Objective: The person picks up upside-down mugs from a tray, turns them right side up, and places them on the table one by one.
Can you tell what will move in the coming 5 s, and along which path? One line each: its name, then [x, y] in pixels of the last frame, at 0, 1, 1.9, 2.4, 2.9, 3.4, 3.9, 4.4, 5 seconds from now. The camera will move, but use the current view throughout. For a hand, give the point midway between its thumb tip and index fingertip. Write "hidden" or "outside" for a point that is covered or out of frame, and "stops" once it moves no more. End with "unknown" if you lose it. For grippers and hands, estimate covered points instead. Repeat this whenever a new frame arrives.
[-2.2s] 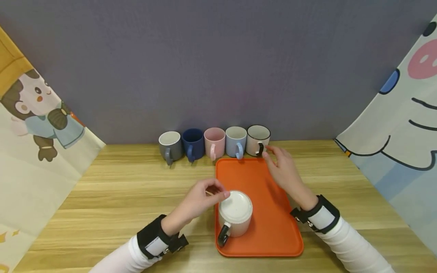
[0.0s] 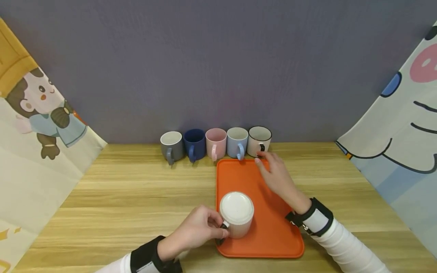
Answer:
white ribbed mug with black handle: [236, 215] [229, 177] [230, 144] [234, 134] [235, 134] [238, 133] [240, 131] [240, 131] [245, 126]
left hand: [228, 237] [225, 195] [230, 160] [236, 150] [237, 150] [240, 150] stops
right hand: [258, 157] [264, 154] [254, 161] [242, 154] [243, 154] [246, 153] [251, 149] [255, 148] [264, 142]

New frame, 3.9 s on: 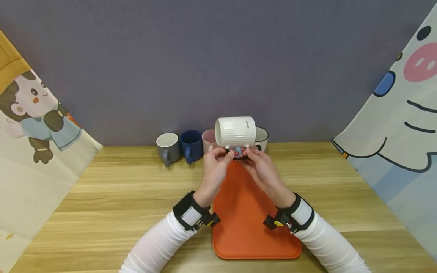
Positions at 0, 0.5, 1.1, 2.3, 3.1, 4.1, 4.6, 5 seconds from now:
white ribbed mug with black handle: [236, 133] [236, 132] [241, 127] [278, 123] [287, 129] [283, 135] [280, 139] [278, 140]
left hand: [236, 152] [237, 153] [237, 150] [221, 163] [212, 163] [200, 164] [190, 163] [184, 164]
right hand: [247, 150] [251, 149] [260, 143] [289, 133] [295, 136] [287, 139] [284, 142] [283, 144]

